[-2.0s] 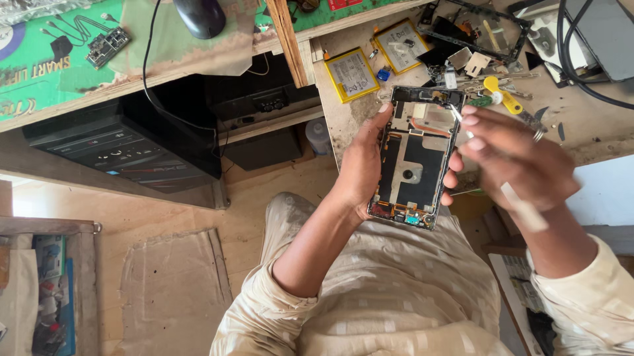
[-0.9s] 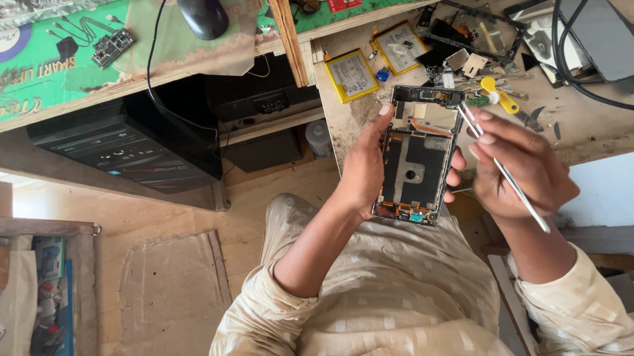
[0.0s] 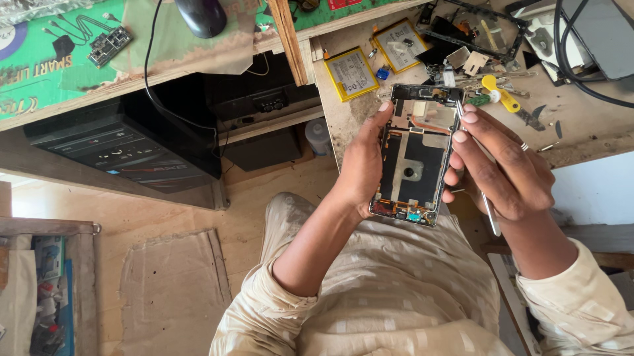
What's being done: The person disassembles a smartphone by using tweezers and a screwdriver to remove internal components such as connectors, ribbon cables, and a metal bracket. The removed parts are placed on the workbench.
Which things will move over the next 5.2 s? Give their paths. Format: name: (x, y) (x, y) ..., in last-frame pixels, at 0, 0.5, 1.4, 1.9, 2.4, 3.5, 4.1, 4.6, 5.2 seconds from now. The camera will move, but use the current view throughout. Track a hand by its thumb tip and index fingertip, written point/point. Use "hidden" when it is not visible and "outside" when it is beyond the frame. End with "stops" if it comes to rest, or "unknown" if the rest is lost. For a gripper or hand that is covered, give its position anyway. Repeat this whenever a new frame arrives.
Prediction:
opened smartphone frame: (415, 155) (416, 153) (410, 146) (414, 149) (419, 154) (416, 160) (415, 163) (417, 164) (420, 167)
metal tweezers: (478, 170) (559, 158) (510, 53) (535, 43) (563, 31) (495, 27) (471, 35) (475, 38) (476, 45)
left hand: (385, 103)/(452, 137) (384, 101)/(450, 141) (372, 102)/(441, 120) (377, 102)/(447, 123) (385, 107)/(450, 139) (385, 114)/(452, 141) (384, 113)/(451, 142) (387, 114)/(455, 147) (392, 118)/(456, 149)
right hand: (468, 133)/(458, 131) (498, 131)/(508, 117) (478, 55)/(478, 40) (528, 20)/(505, 37) (567, 35)/(537, 75) (494, 18)/(481, 41) (464, 41)/(453, 64) (466, 49)/(458, 67) (468, 53)/(459, 74)

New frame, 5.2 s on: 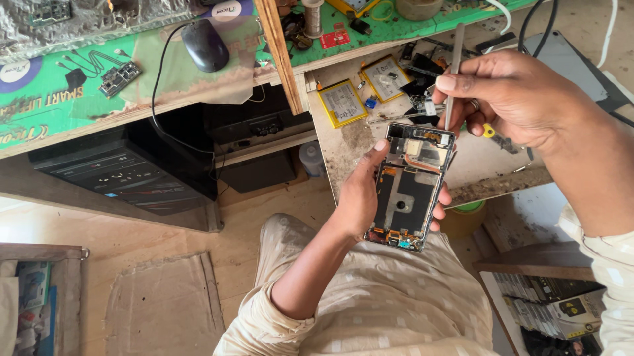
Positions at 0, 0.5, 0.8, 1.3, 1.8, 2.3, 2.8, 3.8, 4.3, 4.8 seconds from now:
metal tweezers: (454, 77) (543, 118) (518, 177) (483, 196) (471, 190) (466, 193) (465, 198) (502, 190) (529, 163) (526, 176)
right hand: (447, 84)/(440, 102) (520, 112)/(519, 116) (489, 156)/(511, 156) (457, 168)/(465, 160) (446, 166)/(458, 164) (441, 161)/(451, 162) (446, 164)/(453, 166) (472, 169)/(483, 162) (501, 148)/(519, 147) (480, 152)/(503, 153)

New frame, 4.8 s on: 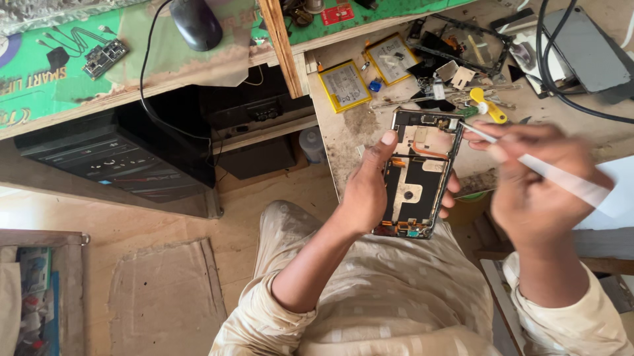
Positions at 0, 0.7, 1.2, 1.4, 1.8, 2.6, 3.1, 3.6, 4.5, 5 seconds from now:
metal tweezers: (540, 166) (550, 132) (550, 147) (551, 142) (539, 148) (546, 142) (558, 114) (527, 138) (578, 136) (485, 134)
left hand: (384, 133)/(443, 155) (387, 126)/(446, 163) (384, 130)/(445, 156) (384, 124)/(448, 157) (385, 122)/(448, 153) (383, 125)/(443, 151) (383, 122)/(444, 158) (380, 125)/(442, 158) (382, 122)/(444, 151) (389, 121)/(450, 149)
right hand: (491, 140)/(516, 141) (535, 122)/(551, 125) (516, 135)/(538, 135) (526, 132)/(546, 135) (518, 136)/(538, 135) (512, 128)/(530, 131) (527, 107)/(537, 112) (495, 123)/(516, 126) (567, 126)/(553, 119) (449, 110)/(456, 100)

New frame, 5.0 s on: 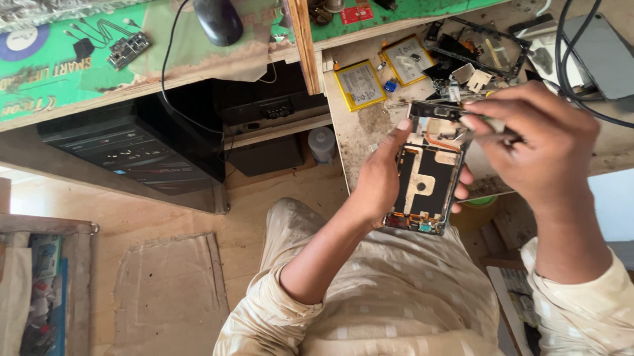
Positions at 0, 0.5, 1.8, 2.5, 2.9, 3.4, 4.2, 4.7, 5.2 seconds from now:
opened smartphone frame: (427, 168) (423, 165) (423, 161) (423, 162) (421, 161) (425, 162) (423, 160) (421, 156) (418, 155)
metal tweezers: (500, 137) (505, 117) (482, 128) (544, 72) (533, 169) (488, 169) (483, 197) (527, 211) (486, 193)
left hand: (402, 121)/(463, 152) (395, 117)/(459, 144) (389, 119)/(450, 134) (382, 116)/(452, 139) (382, 116)/(450, 137) (387, 123)/(449, 140) (386, 121)/(441, 134) (384, 118)/(448, 136) (383, 117)/(444, 134)
right hand: (464, 112)/(471, 103) (487, 104)/(491, 113) (452, 127)/(466, 123) (522, 75)/(526, 79) (487, 145)/(492, 146) (468, 158)/(466, 142) (480, 156)/(476, 164) (479, 174)/(495, 158) (454, 167)/(464, 171)

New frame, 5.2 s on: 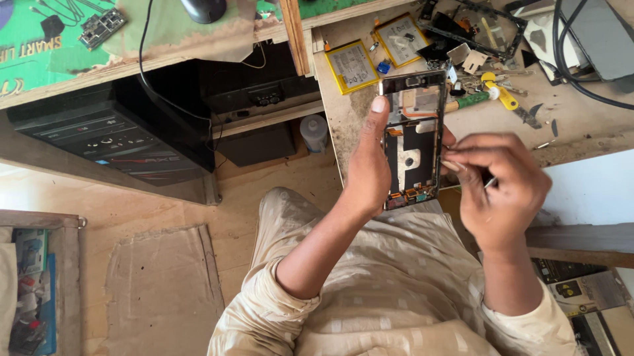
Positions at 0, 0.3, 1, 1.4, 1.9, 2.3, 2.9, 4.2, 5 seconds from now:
opened smartphone frame: (412, 140) (412, 140) (415, 144) (406, 140) (390, 132) (395, 134) (391, 135) (398, 122) (401, 120)
metal tweezers: (480, 178) (491, 215) (493, 228) (513, 240) (566, 126) (507, 23) (472, 106) (447, 175) (514, 177)
left hand: (376, 101)/(438, 119) (372, 101)/(438, 115) (375, 106)/(440, 115) (367, 102)/(428, 102) (341, 102)/(417, 100) (348, 97)/(421, 89) (339, 98)/(418, 89) (354, 85)/(424, 80) (355, 80)/(432, 80)
right hand: (448, 152)/(458, 156) (464, 174)/(472, 179) (476, 200)/(489, 194) (489, 198)/(501, 195) (527, 105)/(536, 99) (502, 28)/(510, 20) (465, 113)/(461, 96) (426, 172)/(423, 161) (460, 149)/(464, 145)

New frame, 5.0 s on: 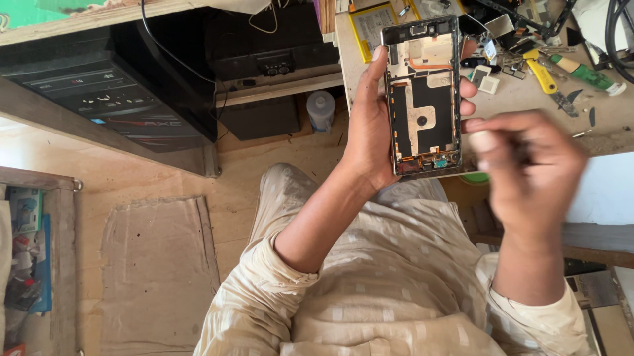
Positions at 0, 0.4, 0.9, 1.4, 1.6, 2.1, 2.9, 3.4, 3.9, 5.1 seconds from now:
metal tweezers: (538, 167) (582, 171) (495, 187) (430, 199) (430, 203) (440, 179) (473, 178) (468, 178) (463, 201) (468, 218)
left hand: (377, 48)/(461, 54) (377, 51)/(463, 62) (380, 53)/(465, 66) (386, 52)/(465, 54) (392, 54)/(466, 57) (389, 53)/(463, 62) (381, 53)/(460, 63) (383, 51)/(460, 64) (382, 54)/(462, 60) (375, 68)/(456, 75)
right hand: (484, 132)/(487, 129) (521, 144)/(520, 144) (448, 165)/(450, 158) (460, 168)/(448, 156) (453, 174)/(453, 158) (449, 169)/(450, 154) (434, 176)/(451, 156) (434, 169)/(447, 150) (448, 152)/(452, 149) (440, 182)/(460, 170)

